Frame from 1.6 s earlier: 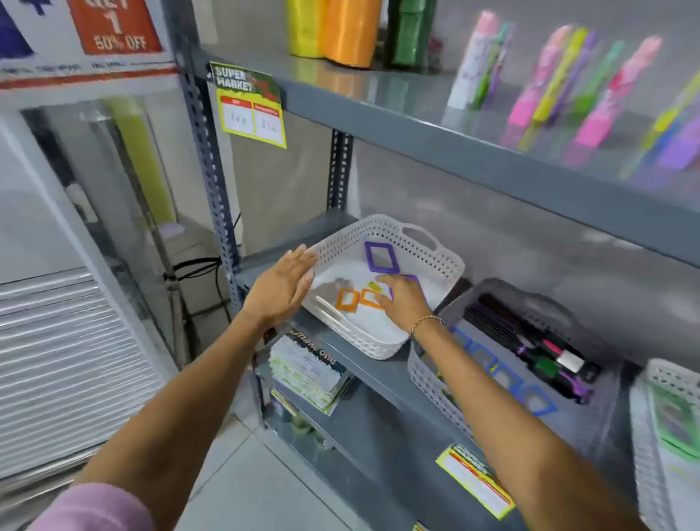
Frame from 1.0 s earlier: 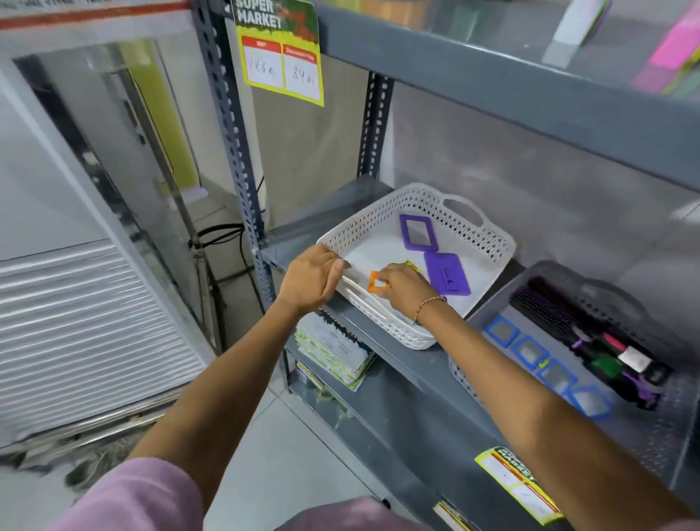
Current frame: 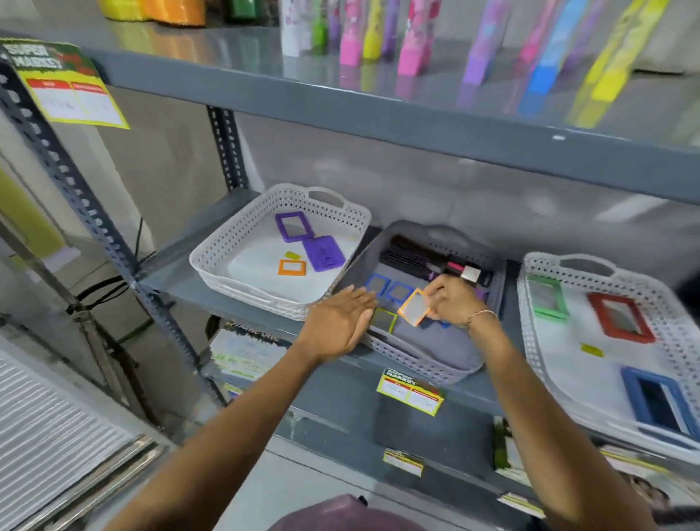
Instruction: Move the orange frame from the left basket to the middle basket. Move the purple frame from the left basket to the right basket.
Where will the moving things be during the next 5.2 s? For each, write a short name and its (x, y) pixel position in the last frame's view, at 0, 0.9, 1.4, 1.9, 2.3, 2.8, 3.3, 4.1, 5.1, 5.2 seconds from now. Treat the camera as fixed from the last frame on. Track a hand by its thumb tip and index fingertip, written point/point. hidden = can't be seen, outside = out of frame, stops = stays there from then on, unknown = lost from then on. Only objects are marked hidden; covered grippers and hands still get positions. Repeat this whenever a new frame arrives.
small orange frame: (415, 308) (411, 334) stops
small orange frame: (292, 267) (292, 267) (292, 267) (286, 266) (281, 269) (311, 251) (432, 297) (443, 348) hidden hidden
left hand: (369, 304)/(370, 299) (359, 310)/(362, 318) (321, 260)/(331, 259) (217, 251)/(226, 260) (209, 260)/(222, 272) (208, 242)/(222, 249) (359, 294)/(364, 293) (358, 303)/(361, 310) (245, 253)/(252, 253) (222, 246)/(229, 248)
right hand: (428, 302)/(428, 302) (428, 325)/(417, 326) (412, 272)/(401, 278) (295, 265)/(292, 264) (289, 269)/(289, 267) (323, 249)/(315, 250) (446, 295)/(436, 306) (458, 340)/(459, 341) (339, 247)/(337, 256) (324, 241)/(326, 244)

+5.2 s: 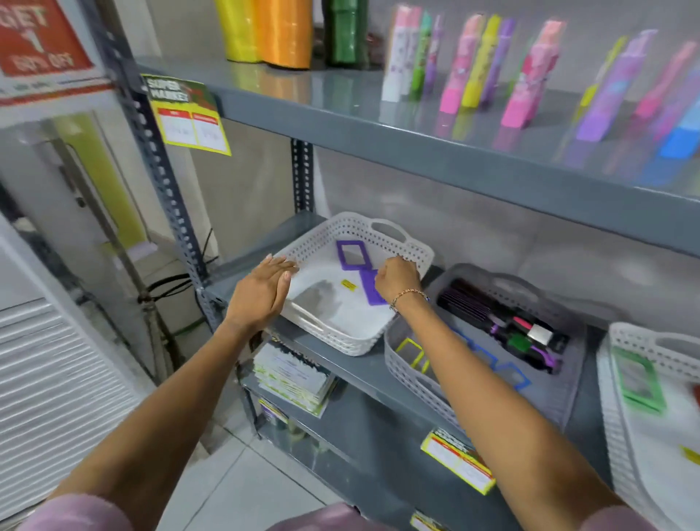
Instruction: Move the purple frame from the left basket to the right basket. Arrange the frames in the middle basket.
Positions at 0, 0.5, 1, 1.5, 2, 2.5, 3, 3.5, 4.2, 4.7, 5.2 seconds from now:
large purple frame: (372, 287) (366, 275) (369, 282) (568, 324) outside (672, 487) stops
purple frame: (353, 255) (353, 255) (353, 255) (353, 255) (353, 255) (353, 255) (353, 255) (353, 255) (352, 254) (352, 255) (402, 255)
left hand: (288, 268)/(292, 271) (276, 276)/(286, 282) (292, 261)/(307, 264) (494, 348)/(486, 349) (560, 440)/(536, 425) (566, 443)/(530, 427) (556, 434)/(526, 423) (371, 298)/(367, 299) (278, 276)/(291, 282) (274, 277)/(288, 281) (338, 266)/(350, 272)
right hand: (386, 277)/(386, 279) (362, 286)/(372, 284) (376, 268)/(376, 286) (586, 323)/(588, 346) outside outside outside (491, 308)/(477, 313) (339, 254)/(362, 257) (355, 253)/(361, 252) (413, 256)/(404, 257)

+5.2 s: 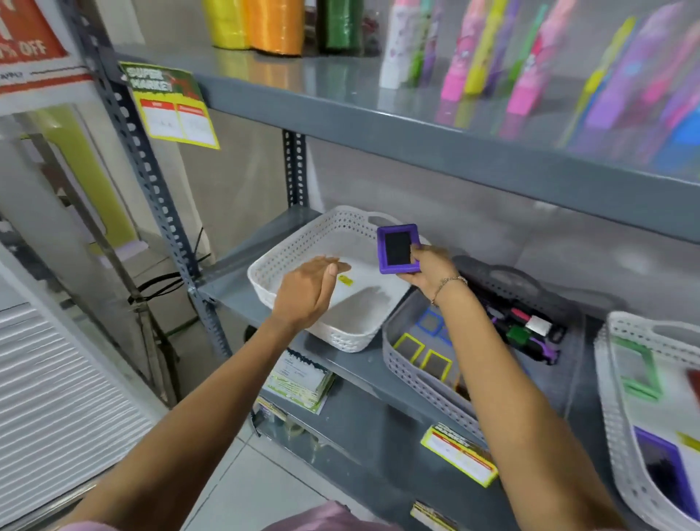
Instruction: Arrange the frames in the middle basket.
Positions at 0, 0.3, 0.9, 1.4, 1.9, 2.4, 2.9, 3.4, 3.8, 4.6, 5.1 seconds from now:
purple frame: (398, 249) (550, 310) (674, 450) (651, 455) (652, 458) (661, 463) stops
left hand: (333, 262)/(345, 268) (481, 333)/(483, 333) (563, 433)/(529, 419) (566, 439)/(530, 418) (564, 438)/(530, 420) (446, 356)/(433, 348) (413, 349)/(413, 354) stops
right hand: (409, 250)/(401, 251) (577, 318)/(576, 317) outside outside outside (612, 378)/(589, 379) (524, 365)/(521, 371) (523, 377)/(532, 381) (496, 414)/(506, 408) (510, 376)/(521, 382) (491, 358)/(492, 358)

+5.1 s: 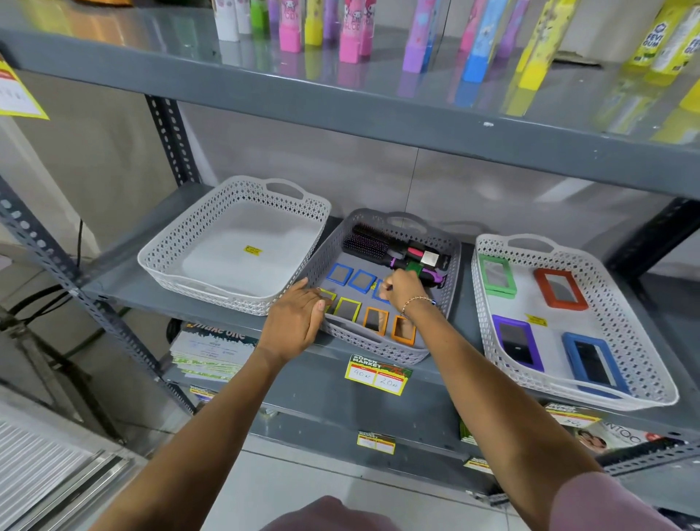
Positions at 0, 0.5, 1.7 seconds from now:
left hand: (318, 294)/(326, 300) (274, 304)/(290, 288) (313, 301)/(317, 297)
right hand: (393, 293)/(394, 293) (446, 279)/(449, 266) (478, 313)/(474, 307)

